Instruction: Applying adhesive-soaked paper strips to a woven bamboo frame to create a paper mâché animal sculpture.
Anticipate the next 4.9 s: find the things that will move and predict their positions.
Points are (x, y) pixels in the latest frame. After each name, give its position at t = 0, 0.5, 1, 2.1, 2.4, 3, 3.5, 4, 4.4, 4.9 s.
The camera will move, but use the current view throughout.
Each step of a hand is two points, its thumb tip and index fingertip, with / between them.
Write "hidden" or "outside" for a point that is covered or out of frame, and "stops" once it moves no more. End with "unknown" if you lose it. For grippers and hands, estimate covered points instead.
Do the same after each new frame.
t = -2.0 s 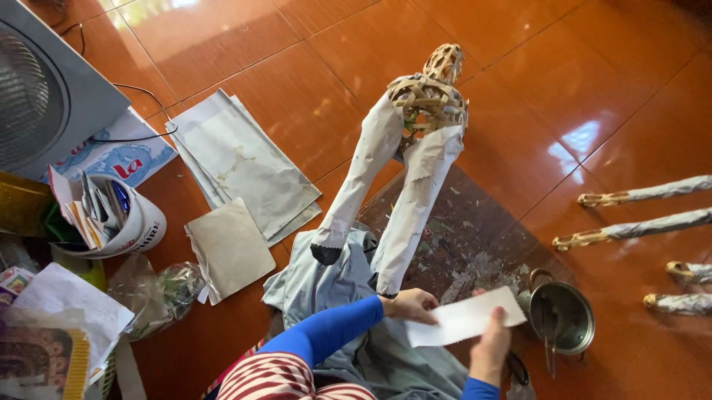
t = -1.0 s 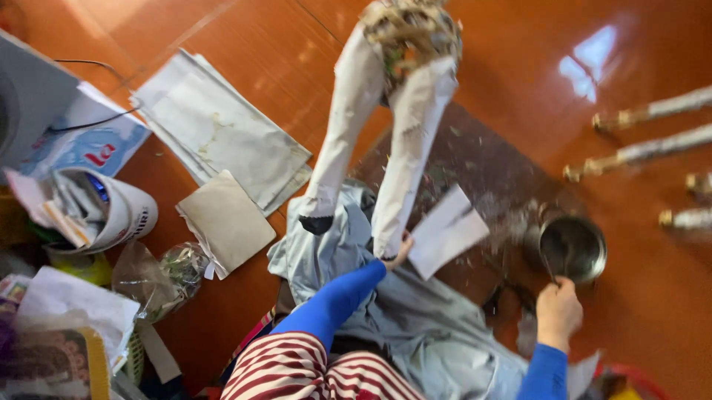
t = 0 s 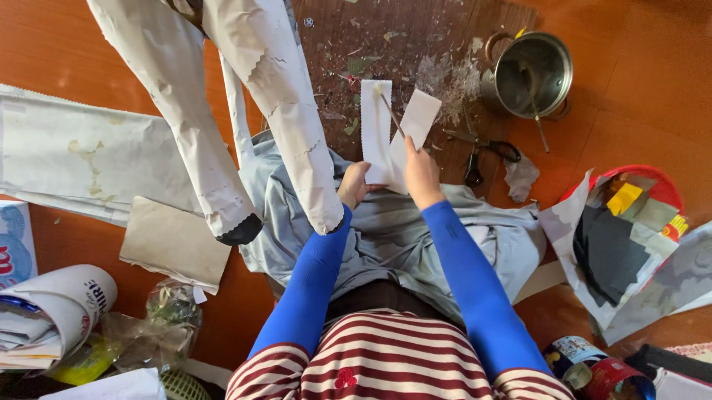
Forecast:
bamboo animal frame with white papered legs: (211, 44) (211, 44) (211, 44) (211, 44) (211, 44) (211, 44) (211, 44) (211, 44) (211, 44) (188, 53)
white serrated paper strip: (377, 131) (386, 129) (380, 127) (394, 137) (391, 148) (406, 197) (293, 250) (99, 74) (143, 60) (151, 61)
wooden glue stick: (393, 117) (396, 205) (429, 209) (417, 120) (501, 98) (503, 140) stops
left hand: (370, 164)/(379, 161) (372, 161)/(382, 160) (371, 161)/(383, 161) (379, 166)/(389, 165) (375, 168)/(386, 167) (387, 174)/(373, 153) (271, 243)/(255, 246) (53, 82)/outside (91, 72)/(64, 35) (96, 74)/(85, 40)
right hand: (411, 155)/(407, 136) (418, 234)/(416, 227) (442, 240)/(434, 217) (423, 150)/(420, 136) (488, 121)/(481, 112) (418, 182)/(417, 176) (370, 172)/(369, 166) (277, 0)/(265, 15) (273, 12)/(264, 30) (263, 24)/(263, 49)

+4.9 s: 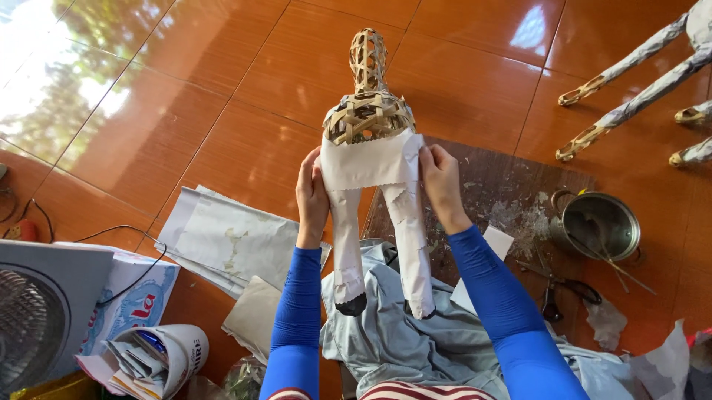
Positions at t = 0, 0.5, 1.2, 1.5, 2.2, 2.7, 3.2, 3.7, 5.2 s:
bamboo animal frame with white papered legs: (372, 161) (365, 156) (371, 156) (371, 152) (348, 169) stops
stack of white paper strips: (487, 258) (487, 258) (487, 258) (487, 258) (461, 250) (457, 252) (474, 269) stops
white serrated paper strip: (372, 162) (364, 157) (372, 156) (372, 155) (344, 171) stops
wooden glue stick: (617, 267) (617, 267) (617, 267) (617, 267) (617, 267) (597, 235) (600, 235) (488, 239) (496, 291)
left hand: (318, 167)/(321, 149) (303, 156)/(315, 144) (322, 147)/(359, 158) (324, 150)/(359, 163) (421, 263)/(432, 268) (450, 280)/(439, 263) (437, 277)/(436, 273) (444, 281)/(446, 267) (444, 275)/(453, 274)
right hand: (423, 149)/(416, 164) (434, 152)/(439, 124) (417, 156)/(428, 126) (412, 152)/(423, 128) (466, 272)/(469, 264) (590, 251)/(597, 246) (605, 253)/(603, 249) (514, 267)/(503, 254) (515, 331)/(508, 316)

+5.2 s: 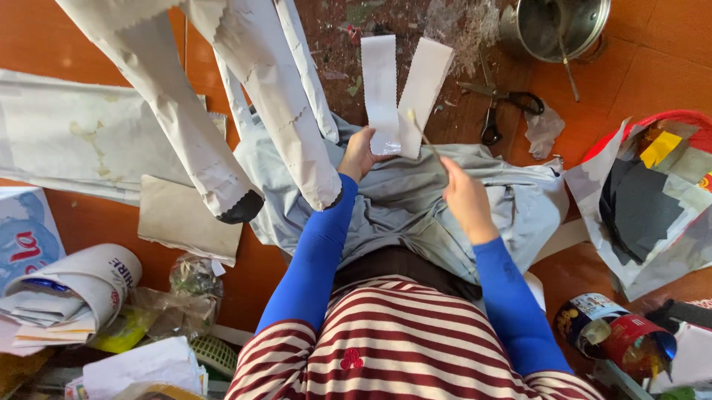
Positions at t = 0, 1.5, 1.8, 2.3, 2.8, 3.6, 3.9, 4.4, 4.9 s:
bamboo animal frame with white papered legs: (200, 50) (200, 50) (200, 50) (200, 50) (200, 50) (200, 50) (38, 57) (88, 24) (121, 8)
white serrated paper strip: (380, 94) (387, 117) (397, 137) (389, 170) outside outside outside outside outside
wooden glue stick: (426, 139) (524, 48) (533, 81) stops
left hand: (373, 128)/(384, 124) (377, 126)/(394, 124) (383, 116)/(399, 113) (374, 155)/(367, 146) outside (39, 5)/outside (14, 1)/outside outside (25, 13)/outside
right hand: (449, 174)/(441, 160) (518, 64)/(502, 61) (424, 146)/(426, 129) (396, 139)/(391, 109) outside outside outside outside outside

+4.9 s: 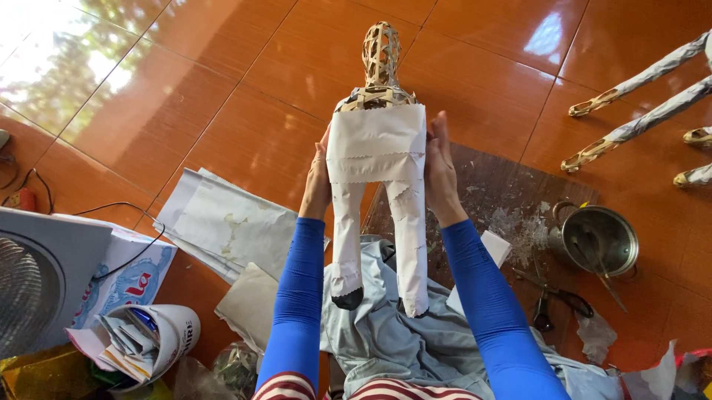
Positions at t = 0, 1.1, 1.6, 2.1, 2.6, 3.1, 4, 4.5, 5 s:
white serrated paper strip: hidden hidden hidden (464, 259) (437, 251) (437, 256) (446, 253) (452, 242) (450, 244)
wooden glue stick: (606, 280) (606, 280) (606, 280) (610, 252) (568, 263) (480, 260) (460, 272) (460, 305) (486, 305)
left hand: (317, 142)/(334, 124) (334, 207)/(347, 207) (450, 291)/(435, 270) (440, 281)/(438, 272) (429, 272)/(429, 270) (431, 268)/(429, 271) (434, 272)/(441, 274) (437, 263)/(446, 263) (437, 264)/(446, 265)
right hand: (435, 138)/(438, 113) (443, 246)/(445, 238) (527, 299)/(527, 290) (606, 271)/(606, 268) (574, 294)/(571, 291) (493, 295)/(484, 294) (474, 303)/(472, 291) (474, 346)/(471, 332) (492, 326)/(490, 314)

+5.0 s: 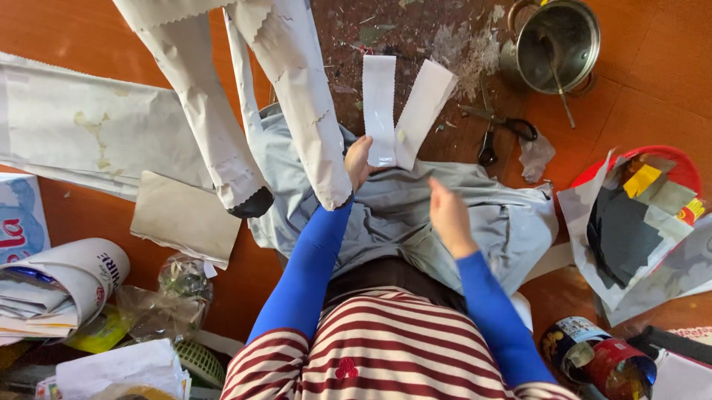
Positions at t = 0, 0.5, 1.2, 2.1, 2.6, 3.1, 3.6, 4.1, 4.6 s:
bamboo animal frame with white papered legs: (234, 50) (234, 50) (234, 50) (234, 50) (234, 50) (234, 50) outside outside outside
white serrated paper strip: (379, 109) (387, 123) (402, 146) (404, 208) hidden outside outside outside outside
wooden glue stick: (423, 174) (407, 102) (508, 101) (552, 91) stops
left hand: (369, 137)/(379, 134) (371, 145)/(380, 142) (382, 136)/(395, 128) (375, 164)/(378, 153) outside outside outside outside outside
right hand: (432, 192)/(430, 179) (414, 137)/(412, 122) (516, 97)/(514, 88) (409, 140)/(403, 117) outside outside outside outside outside

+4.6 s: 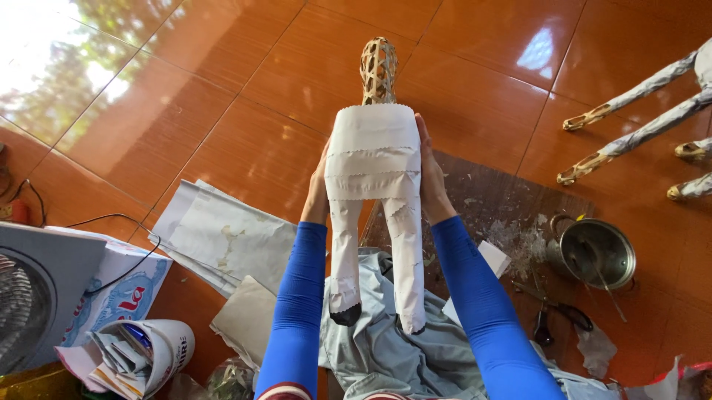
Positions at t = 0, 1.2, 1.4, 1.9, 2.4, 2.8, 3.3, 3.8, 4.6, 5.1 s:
bamboo animal frame with white papered legs: (375, 172) (411, 158) (438, 146) (454, 154) (451, 166) (452, 169) (461, 193) (463, 130) (451, 97) (451, 97)
white serrated paper strip: (375, 129) (447, 108) (447, 108) hidden hidden hidden hidden hidden hidden hidden
left hand: (327, 151)/(334, 135) (372, 253)/(358, 214) (385, 253)/(366, 200) (416, 215)/(407, 177) (382, 241)/(376, 213) (407, 235)/(402, 215) (411, 232)/(409, 221) (407, 226)/(383, 202) (433, 267)/(430, 274) (436, 274)/(438, 277)
right hand: (428, 140)/(419, 117) (418, 265)/(408, 233) (439, 270)/(428, 226) (444, 243)/(452, 223) (436, 226)/(439, 211) (438, 224)/(473, 205) (437, 268)/(442, 257) (431, 261)/(449, 240) (448, 275)/(449, 273) (528, 259)/(537, 250)

